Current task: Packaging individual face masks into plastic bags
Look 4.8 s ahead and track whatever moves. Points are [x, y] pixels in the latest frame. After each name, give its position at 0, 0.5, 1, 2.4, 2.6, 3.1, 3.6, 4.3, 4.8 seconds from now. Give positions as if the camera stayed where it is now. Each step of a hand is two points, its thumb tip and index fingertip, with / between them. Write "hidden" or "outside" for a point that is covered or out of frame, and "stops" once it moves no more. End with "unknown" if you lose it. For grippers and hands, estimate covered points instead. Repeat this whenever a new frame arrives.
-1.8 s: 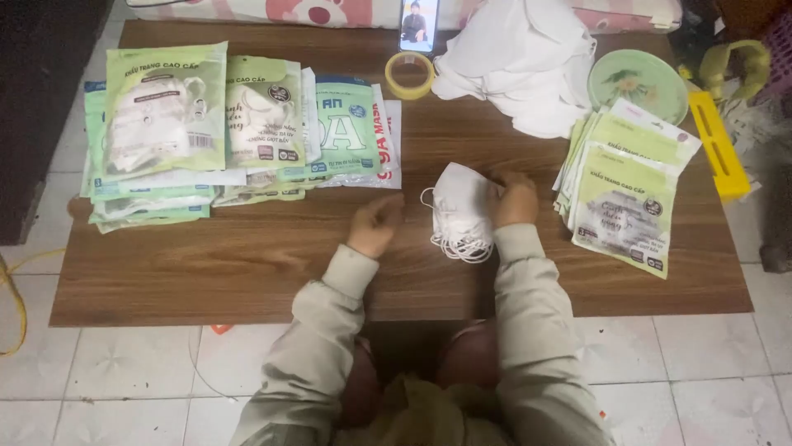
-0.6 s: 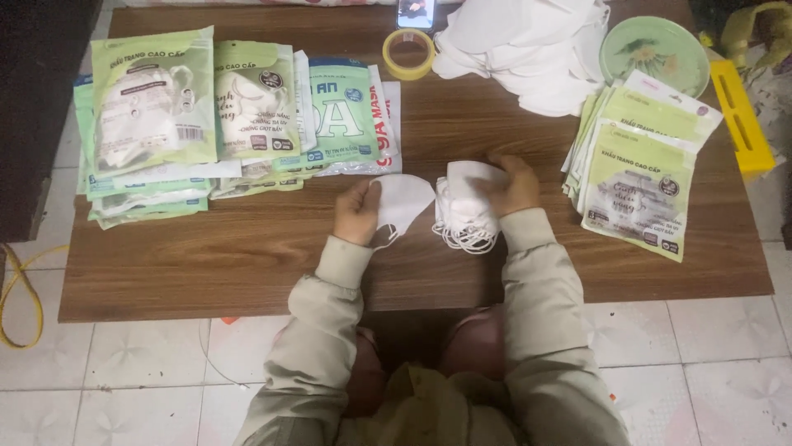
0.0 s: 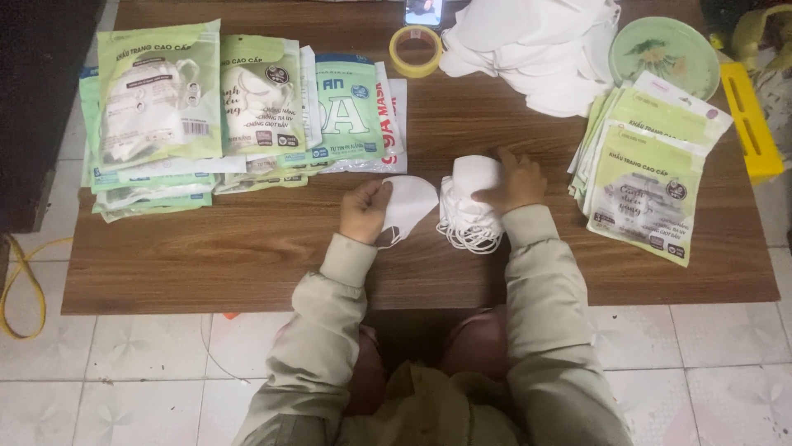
stack of white face masks: [407, 203] [404, 199] [398, 195] [394, 193] [397, 196] [398, 198] [395, 206] [407, 216] [404, 201]
white face mask: [474, 186] [472, 186] [457, 198] hidden hidden hidden hidden hidden hidden
white face mask: hidden hidden hidden [470, 190] [470, 190] [474, 187] [431, 211] [418, 217] hidden
white face mask: hidden hidden hidden hidden hidden hidden hidden [493, 194] [468, 199]
right hand: [472, 194]/[500, 152] [488, 176]/[496, 159] [481, 173]/[486, 164] [481, 182]/[486, 166] [475, 198]/[490, 167] [478, 194]/[497, 160] [439, 208]/[443, 184] [423, 212]/[430, 196] [470, 201]/[489, 165]

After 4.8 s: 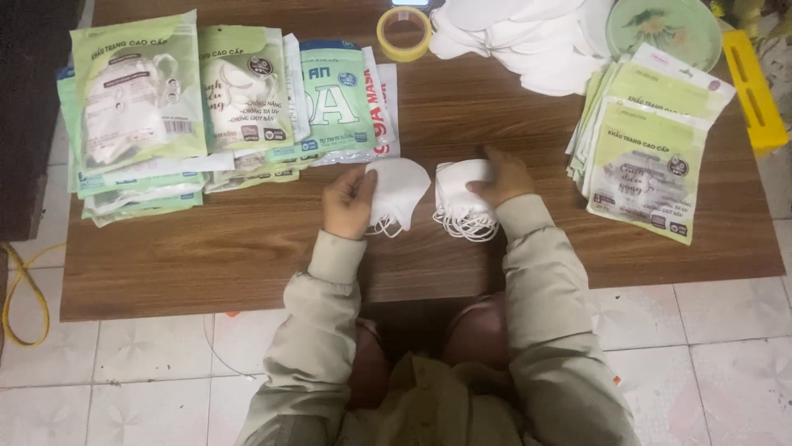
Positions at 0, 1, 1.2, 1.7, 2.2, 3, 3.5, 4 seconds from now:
stack of white face masks: [396, 193] [406, 205] [407, 206] [408, 207] [405, 197] [401, 195] [395, 196] [407, 205]
white face mask: [463, 187] [419, 205] [418, 207] [413, 207] hidden hidden hidden hidden
white face mask: hidden hidden hidden [449, 194] [449, 194] [438, 196] [372, 220] [370, 222]
left hand: [370, 172]/[377, 169] [384, 177]/[388, 172] [392, 181]/[392, 175] [388, 177]/[392, 172] [377, 186]/[391, 167] [376, 184]/[390, 172] [389, 178]/[392, 176] [391, 186]/[396, 183]
right hand: [465, 190]/[484, 151] [434, 183]/[440, 174] [431, 184]/[437, 177] [417, 197]/[424, 179] [470, 175]/[478, 154] [477, 181]/[483, 171] [436, 185]/[444, 173] [426, 191]/[434, 181]

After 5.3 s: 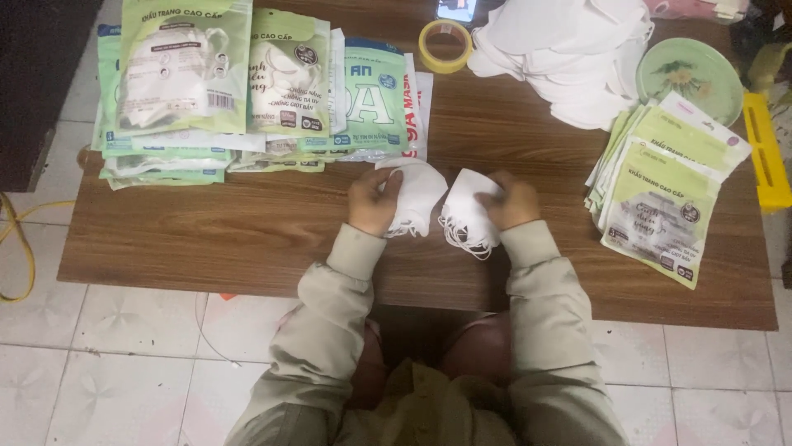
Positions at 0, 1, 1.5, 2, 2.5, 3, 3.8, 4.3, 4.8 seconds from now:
stack of white face masks: [416, 196] [430, 222] [421, 207] [422, 205] [421, 206] [415, 202] [432, 219] [421, 204] [426, 202]
white face mask: [470, 202] [440, 226] hidden hidden hidden hidden hidden hidden hidden
white face mask: hidden [495, 200] [495, 200] [489, 200] [484, 204] [505, 197] [488, 226] hidden hidden
white face mask: hidden hidden hidden hidden hidden hidden hidden [467, 207] [485, 198]
left hand: [398, 173]/[399, 172] [424, 195]/[425, 196] [408, 181]/[411, 181] [403, 179]/[407, 179] [404, 180]/[408, 181] [400, 177]/[402, 179] [419, 186]/[424, 189] [409, 178]/[408, 179] [401, 172]/[405, 173]
right hand: [480, 199]/[487, 183] [442, 210]/[449, 205] [475, 207]/[490, 183] [473, 211]/[491, 185] [479, 203]/[487, 192] [493, 186]/[499, 179] [450, 205]/[457, 195] [469, 191]/[476, 179] [484, 210]/[503, 173]

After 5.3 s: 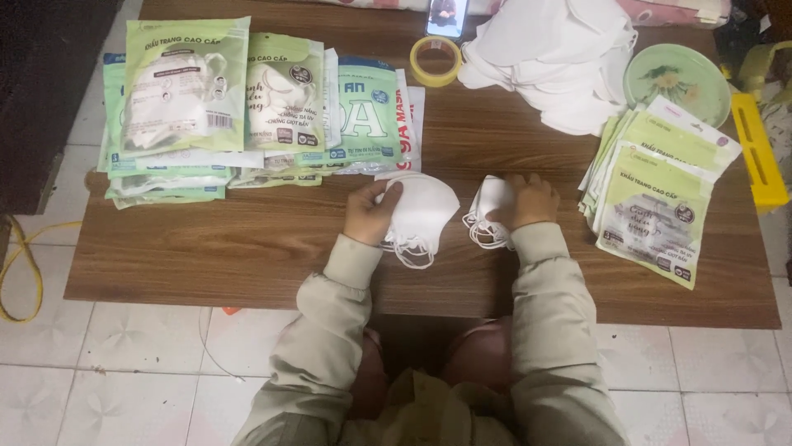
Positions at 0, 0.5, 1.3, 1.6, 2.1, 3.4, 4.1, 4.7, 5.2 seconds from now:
stack of white face masks: [421, 212] [413, 213] [431, 233] [430, 229] [430, 225] [424, 210] [416, 217] [422, 219] [422, 220]
white face mask: [490, 203] [489, 209] [440, 237] [438, 231] hidden hidden hidden hidden hidden
white face mask: hidden hidden [510, 202] [510, 202] [510, 202] [493, 209] [475, 216] hidden hidden
left hand: [397, 185]/[402, 187] [401, 187]/[400, 188] [422, 203]/[424, 204] [420, 198]/[421, 201] [422, 194]/[422, 195] [397, 185]/[401, 169] [419, 191]/[418, 189] [404, 191]/[407, 190] [405, 192]/[409, 192]
right hand: [490, 215]/[511, 181] [497, 194]/[502, 185] [444, 211]/[447, 203] [456, 204]/[457, 194] [502, 211]/[520, 188] [509, 200]/[515, 192] [477, 195]/[482, 187] [497, 198]/[505, 187] [498, 211]/[514, 191]

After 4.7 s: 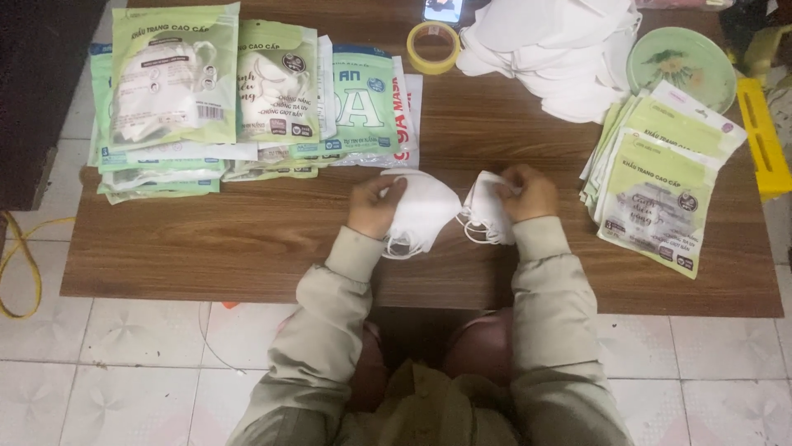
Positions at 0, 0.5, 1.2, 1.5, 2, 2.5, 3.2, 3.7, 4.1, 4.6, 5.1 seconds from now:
white face mask: [489, 202] [489, 202] [490, 201] [490, 201] [492, 197] [436, 216] [435, 223] hidden hidden hidden hidden
white face mask: hidden hidden hidden hidden hidden [515, 197] [515, 197] [515, 197] [515, 197] [487, 202] [459, 211]
right hand: [497, 188]/[505, 177] [499, 201]/[515, 181] [500, 204]/[513, 184] [500, 203]/[510, 186] [493, 191]/[508, 172] [434, 210]/[446, 200] [440, 201]/[443, 198] [470, 187]/[476, 179] [503, 201]/[516, 181] [512, 202]/[520, 185] [474, 188]/[480, 177]

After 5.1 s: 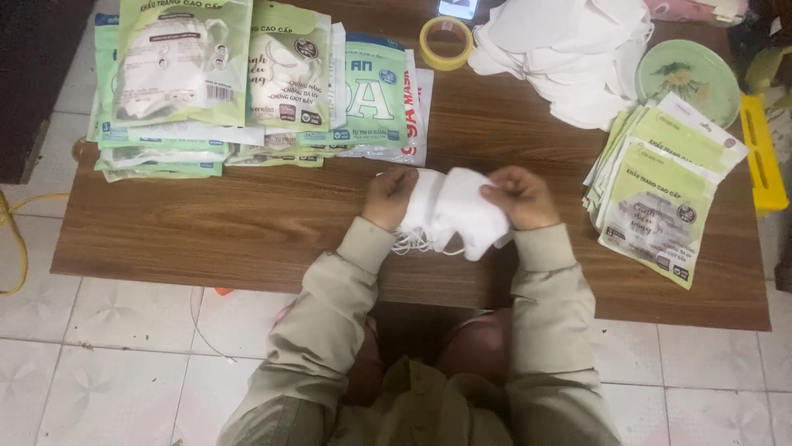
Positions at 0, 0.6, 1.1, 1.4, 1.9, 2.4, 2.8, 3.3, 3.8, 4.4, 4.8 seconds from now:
stack of white face masks: [420, 207] [433, 213] [427, 201] [430, 203] [431, 205] [426, 199] [429, 206] [437, 210] [434, 199] [433, 206] [419, 203]
white face mask: [470, 211] [443, 212] hidden hidden hidden hidden hidden hidden hidden hidden hidden
white face mask: hidden hidden [492, 201] [492, 201] [498, 194] [509, 175] [451, 207] [446, 209] hidden hidden hidden
white face mask: hidden hidden hidden hidden hidden hidden [518, 171] [518, 171] [502, 183] [453, 205] hidden
left hand: [414, 173]/[420, 176] [423, 180]/[424, 179] [403, 164]/[409, 162] [404, 165]/[410, 164] [410, 168]/[413, 168] [401, 167]/[409, 162] [414, 169]/[423, 169] [418, 177]/[422, 168] [417, 175]/[414, 158] [431, 175]/[423, 179] [400, 170]/[393, 161]
right hand: [481, 188]/[487, 178] [458, 196]/[461, 188] [504, 206]/[517, 188] [506, 207]/[515, 194] [519, 194]/[525, 180] [533, 166]/[538, 160] [467, 185]/[469, 179] [466, 181]/[467, 176] [507, 193]/[529, 177] [456, 205]/[460, 175] [456, 184]/[459, 169]

